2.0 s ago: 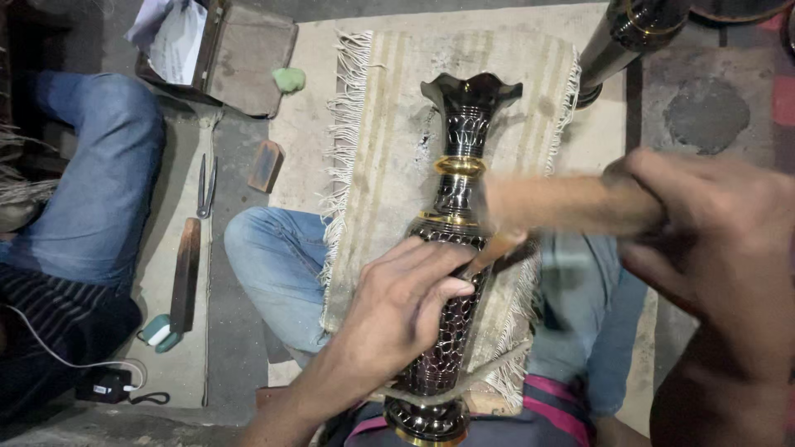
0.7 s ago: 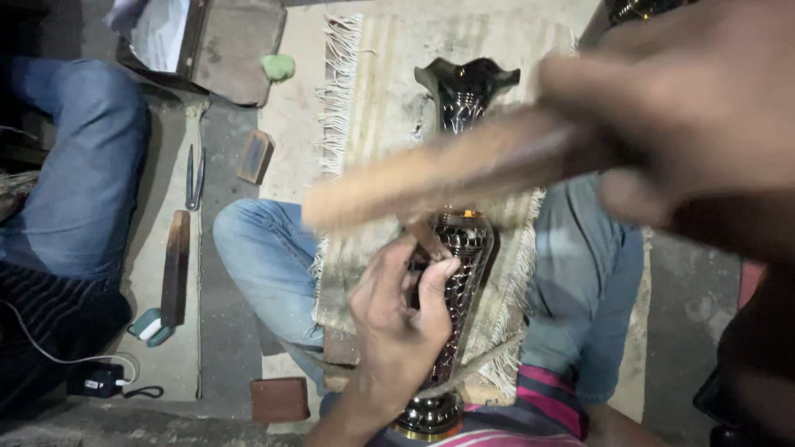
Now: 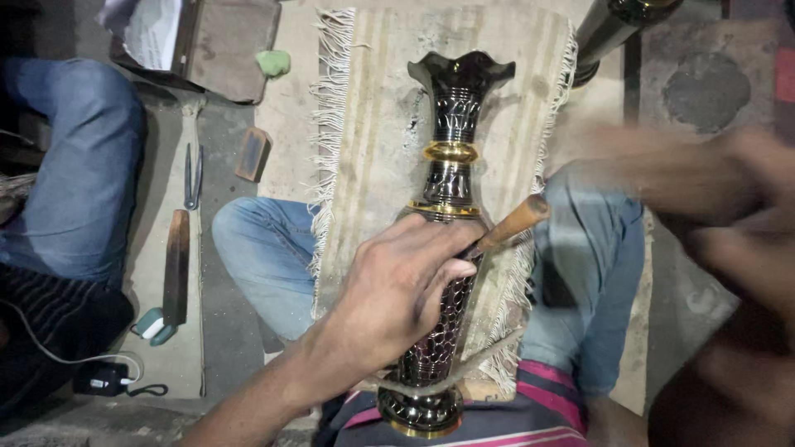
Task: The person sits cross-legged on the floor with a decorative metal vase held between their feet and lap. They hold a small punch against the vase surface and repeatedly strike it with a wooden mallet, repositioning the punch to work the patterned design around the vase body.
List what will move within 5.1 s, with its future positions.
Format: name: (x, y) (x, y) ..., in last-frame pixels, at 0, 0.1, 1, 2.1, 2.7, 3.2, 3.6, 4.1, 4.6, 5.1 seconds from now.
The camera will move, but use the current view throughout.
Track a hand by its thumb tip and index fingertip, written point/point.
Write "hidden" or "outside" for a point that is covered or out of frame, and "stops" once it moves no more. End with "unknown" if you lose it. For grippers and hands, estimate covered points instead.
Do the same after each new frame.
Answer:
wooden mallet stick: (671, 171) (727, 204) (696, 251) (546, 153) (676, 106) (389, 128) (544, 85) (732, 86) (589, 157) (713, 210)
wooden-handled metal punch: (507, 228) (512, 229) (548, 276) (443, 224) (391, 222) (399, 219) (454, 203) (491, 217) (478, 216) (541, 244)
left hand: (462, 269)/(478, 227) (469, 266)/(481, 232) (469, 251)/(538, 251) (440, 254)/(433, 227) (436, 243)/(409, 228) (438, 240)/(414, 227) (450, 242)/(441, 208) (452, 254)/(465, 213) (455, 256)/(456, 221) (480, 259)/(524, 226)
right hand: (663, 229)/(672, 188) (663, 243)/(673, 201) (636, 259)/(668, 253) (626, 206)/(624, 123) (547, 193)/(574, 171) (552, 149)/(470, 59) (646, 129)/(577, 50) (660, 178)/(641, 99) (647, 216)/(647, 144) (567, 242)/(599, 192)

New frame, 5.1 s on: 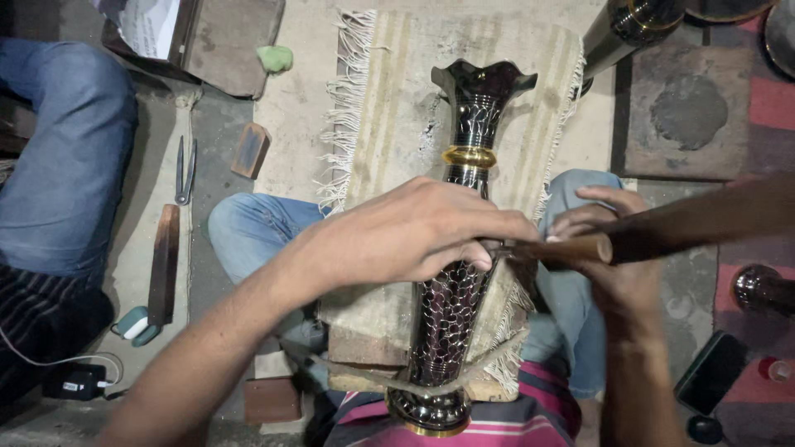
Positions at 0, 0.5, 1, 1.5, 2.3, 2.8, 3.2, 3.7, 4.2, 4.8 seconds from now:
wooden mallet stick: (702, 221) (753, 249) (516, 159) (428, 148) (398, 160) (484, 90) (648, 116) (583, 176) (364, 121) (258, 75)
wooden-handled metal punch: (553, 250) (546, 263) (464, 218) (428, 220) (406, 226) (454, 205) (500, 223) (484, 229) (402, 204) (376, 208)
left hand: (493, 263)/(536, 233) (483, 247)/(529, 239) (453, 243)/(456, 209) (442, 251)/(434, 235) (440, 239)/(415, 225) (455, 241)/(447, 210) (469, 249)/(484, 208) (461, 251)/(475, 217) (435, 239)/(422, 221) (428, 232)/(398, 213)
right hand: (567, 248)/(596, 201) (651, 240)/(677, 225) (600, 179)/(608, 112) (572, 158)/(541, 87) (521, 118)/(470, 53) (605, 119)/(567, 43) (687, 170)/(697, 102) (647, 198)/(636, 139) (508, 102)/(501, 61) (433, 76)/(374, 2)

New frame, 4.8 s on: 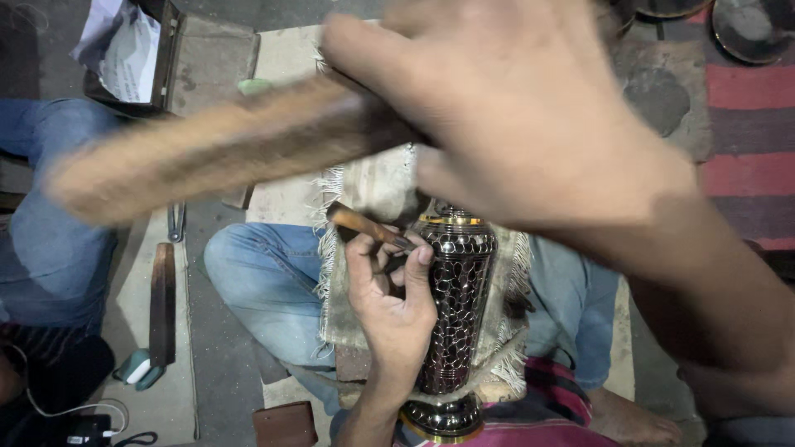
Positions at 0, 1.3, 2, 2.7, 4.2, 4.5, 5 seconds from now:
wooden mallet stick: (273, 134) (511, 192) (284, 143) (594, 209) (526, 194) (419, 158) (552, 198)
wooden-handled metal punch: (375, 231) hidden (368, 228) (439, 264) (414, 269) (415, 274) (481, 262)
left hand: (425, 248)/(395, 233) (447, 260)/(459, 235) (413, 250)/(398, 242) (454, 292)/(442, 258) (442, 290)/(418, 265) (436, 287)/(416, 270) (459, 294)/(461, 264)
right hand: (419, 120)/(366, 68) (560, 193)/(544, 91) (435, 128)/(395, 85) (491, 254)/(508, 217) (518, 242)/(544, 201) (554, 241)/(547, 172) (603, 245)/(597, 189)

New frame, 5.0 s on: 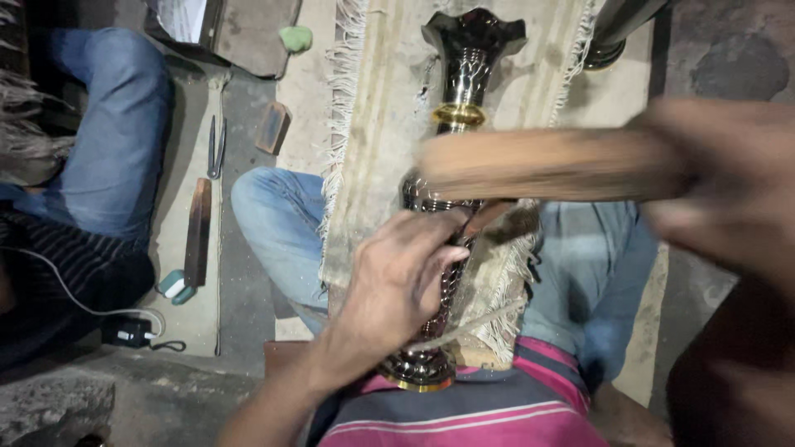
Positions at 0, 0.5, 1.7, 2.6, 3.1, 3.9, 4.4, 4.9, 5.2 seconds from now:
wooden mallet stick: (578, 164) (735, 208) (716, 319) (690, 180) (439, 132) (704, 232) (728, 309) (720, 334) (630, 268)
wooden-handled metal punch: (483, 220) (513, 231) (539, 290) (494, 227) (420, 221) (527, 237) (536, 271) (542, 280) (544, 260)
left hand: (455, 251)/(460, 218) (466, 261)/(486, 227) (481, 256)/(526, 260) (455, 252)/(469, 219) (428, 252)/(423, 232) (476, 254)/(506, 224) (462, 250)/(520, 250) (475, 249)/(525, 252) (470, 236)/(511, 230)
right hand: (628, 222)/(631, 157) (606, 231)/(633, 218) (633, 265)/(688, 265) (634, 223)/(654, 201) (526, 166)/(516, 85) (580, 233)/(613, 206) (637, 274)/(676, 257) (635, 278)/(674, 281) (606, 284)/(629, 265)

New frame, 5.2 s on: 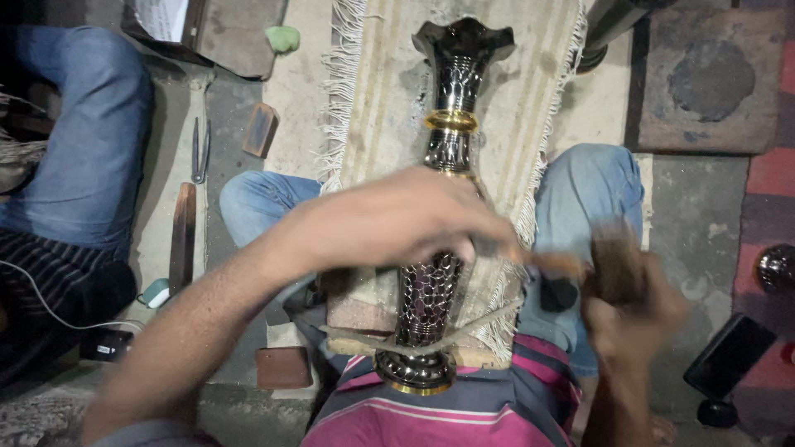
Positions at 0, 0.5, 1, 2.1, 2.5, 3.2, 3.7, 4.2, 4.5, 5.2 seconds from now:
wooden mallet stick: (617, 263) (475, 161) (545, 152) (605, 113) (429, 113) (369, 116) (527, 20) (721, 152) (775, 205) (550, 71)
wooden-handled metal punch: (540, 261) (360, 90) (331, 97) (381, 188) (375, 190) (390, 193) (430, 178) (522, 205) (526, 219) (439, 170)
left hand: (467, 238)/(507, 232) (398, 108)/(381, 87) (382, 116)/(366, 96) (428, 208)/(402, 192) (430, 206)/(398, 196) (431, 209)/(405, 196) (441, 203)/(427, 175) (469, 220)/(503, 187) (463, 219)/(507, 195) (436, 206)/(434, 177)
right hand: (594, 280)/(616, 261) (461, 232)/(497, 188) (488, 226)/(515, 172) (536, 194)/(568, 158) (526, 113)/(432, 50) (447, 127)/(368, 57) (631, 99)/(619, 23) (726, 194)/(759, 162) (719, 201)/(757, 171) (639, 118)/(605, 48)

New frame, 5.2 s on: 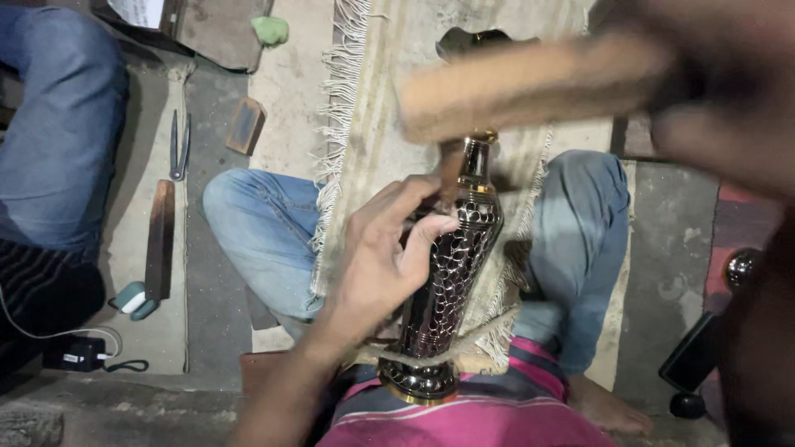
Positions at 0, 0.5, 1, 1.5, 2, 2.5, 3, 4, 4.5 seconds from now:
wooden mallet stick: (559, 84) (298, 42) (315, 200) (344, 184) (282, 163) (599, 177) (701, 252) (686, 260) (685, 87)
wooden-handled metal punch: (448, 180) (385, 200) (377, 225) (379, 207) (381, 187) (383, 166) (542, 233) (539, 257) (470, 194)
left hand: (445, 216)/(444, 187) (429, 223)/(415, 216) (431, 237)/(412, 233) (446, 226)/(430, 218) (445, 231)/(434, 222) (421, 210)/(406, 170) (490, 248)/(530, 214) (479, 228)/(520, 233) (452, 233)/(456, 195)
right hand: (643, 136)/(615, 66) (516, 78)/(520, 41) (372, 170)/(433, 119) (441, 112)/(446, 72) (479, 130)/(458, 70) (538, 206)/(562, 149) (600, 249)/(632, 241) (659, 255)/(687, 252) (656, 185)/(651, 131)

